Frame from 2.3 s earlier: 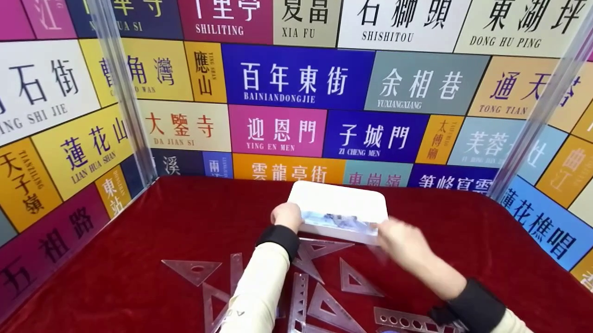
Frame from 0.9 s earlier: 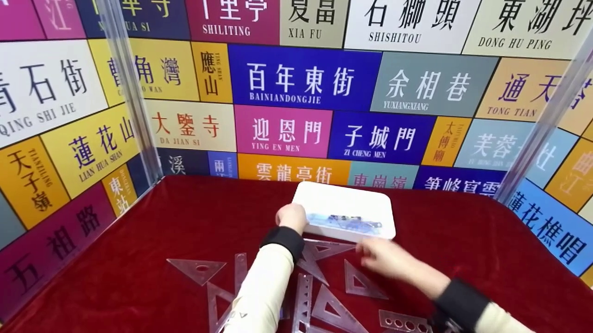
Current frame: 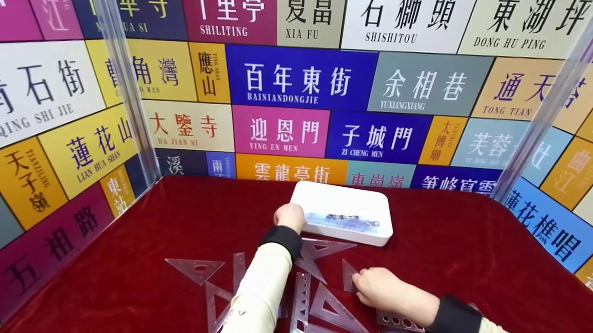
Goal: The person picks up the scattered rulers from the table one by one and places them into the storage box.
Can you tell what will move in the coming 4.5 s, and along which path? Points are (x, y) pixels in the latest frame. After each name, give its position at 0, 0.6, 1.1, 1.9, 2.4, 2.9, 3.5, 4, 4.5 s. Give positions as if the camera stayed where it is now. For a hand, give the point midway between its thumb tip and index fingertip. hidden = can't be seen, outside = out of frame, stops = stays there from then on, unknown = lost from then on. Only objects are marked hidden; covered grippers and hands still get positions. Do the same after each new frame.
small clear set square: (351, 278) (353, 274) (357, 225) hidden hidden hidden hidden hidden hidden
clear set square with round hole: (196, 269) (196, 269) (196, 269) (196, 269) (196, 269) (196, 269) (194, 270) (237, 228) (321, 220)
right hand: (367, 284) (372, 279) (370, 225) (385, 212) (397, 216) stops

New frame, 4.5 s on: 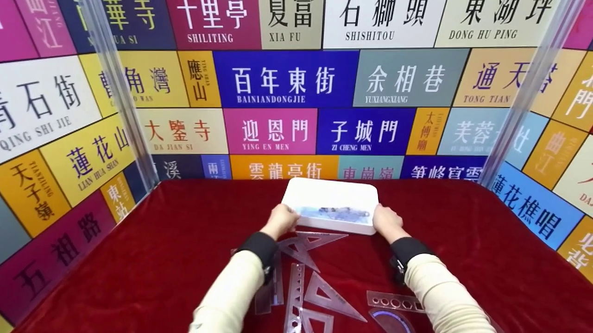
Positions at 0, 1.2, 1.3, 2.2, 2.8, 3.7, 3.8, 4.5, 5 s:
clear ruler with blue stripe: (277, 280) (275, 275) (275, 275) (290, 252) (318, 211) hidden hidden hidden hidden
clear straight ruler: (263, 297) (263, 297) (263, 297) (263, 297) (263, 297) (263, 297) (263, 297) (261, 282) (302, 227)
left hand: (302, 214) (279, 251) (277, 251) (280, 230) (301, 207) (278, 232) (272, 243) (262, 257) (279, 223)

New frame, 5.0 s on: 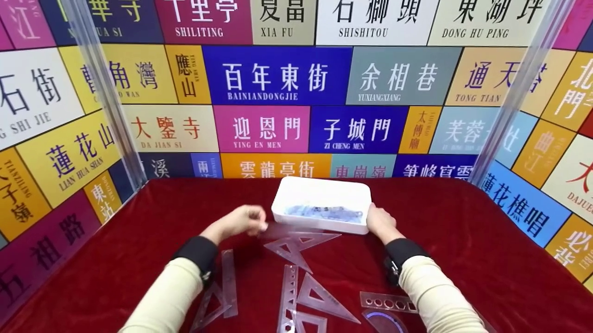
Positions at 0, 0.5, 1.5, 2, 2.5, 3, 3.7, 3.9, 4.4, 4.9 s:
clear straight ruler: (295, 230) (323, 212) hidden hidden hidden hidden hidden hidden hidden hidden
clear narrow set square: (309, 240) (309, 240) (309, 240) (309, 240) (309, 240) (304, 240) (308, 239) (308, 228) (332, 214) (327, 212)
left hand: (271, 223) (306, 202) (291, 206) (282, 211) (282, 210) (285, 209) (282, 208) stops
right hand: (377, 203) (378, 203) (377, 203) (377, 206) (328, 240) (324, 240) (326, 237) (326, 226) (352, 203) (349, 209)

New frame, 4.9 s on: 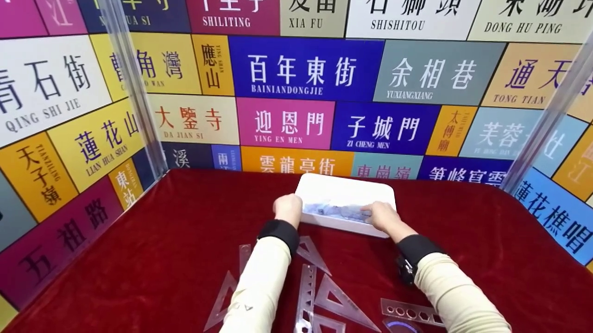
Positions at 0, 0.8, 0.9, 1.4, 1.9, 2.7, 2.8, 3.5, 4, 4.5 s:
clear triangular set square: (309, 251) (305, 249) (305, 249) (304, 249) (325, 234) (355, 214) (354, 215) hidden hidden hidden
right hand: (371, 210) (325, 260) (326, 258) (327, 255) unknown

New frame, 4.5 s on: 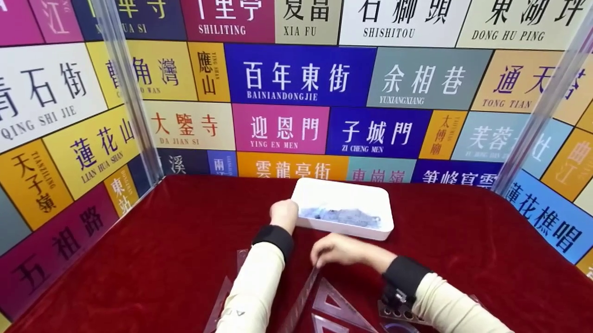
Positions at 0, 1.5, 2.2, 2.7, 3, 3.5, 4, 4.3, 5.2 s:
clear stencil ruler with small cutouts: (301, 300) (341, 216) hidden hidden hidden hidden hidden hidden hidden
clear long set square: (335, 303) (335, 303) (337, 307) (328, 308) (324, 307) (324, 303) (333, 223) (356, 202) (346, 215)
right hand: (322, 259) (381, 211) (325, 287) (326, 287) (324, 285) (325, 280) (354, 205) (383, 196) (370, 215)

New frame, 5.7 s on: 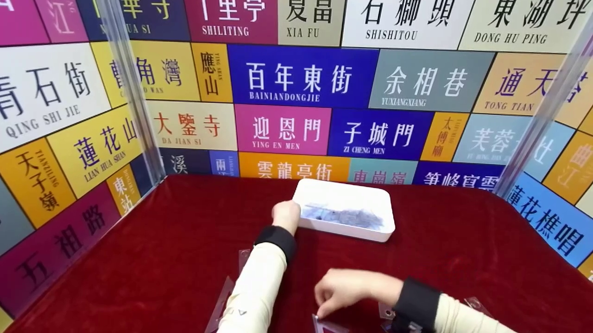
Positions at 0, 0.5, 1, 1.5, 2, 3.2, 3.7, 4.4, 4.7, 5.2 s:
clear wide set square: (328, 327) (330, 327) (330, 325) (329, 323) (331, 237) (340, 214) hidden hidden hidden hidden
clear stencil ruler with large circles: (388, 312) (388, 312) (388, 312) (388, 312) (388, 312) (388, 312) (388, 312) (429, 324) (430, 319) (410, 210)
right hand: (329, 304) (324, 318) (325, 316) (323, 310) (355, 220) (379, 235) (385, 304) (387, 304) (390, 295) (430, 175)

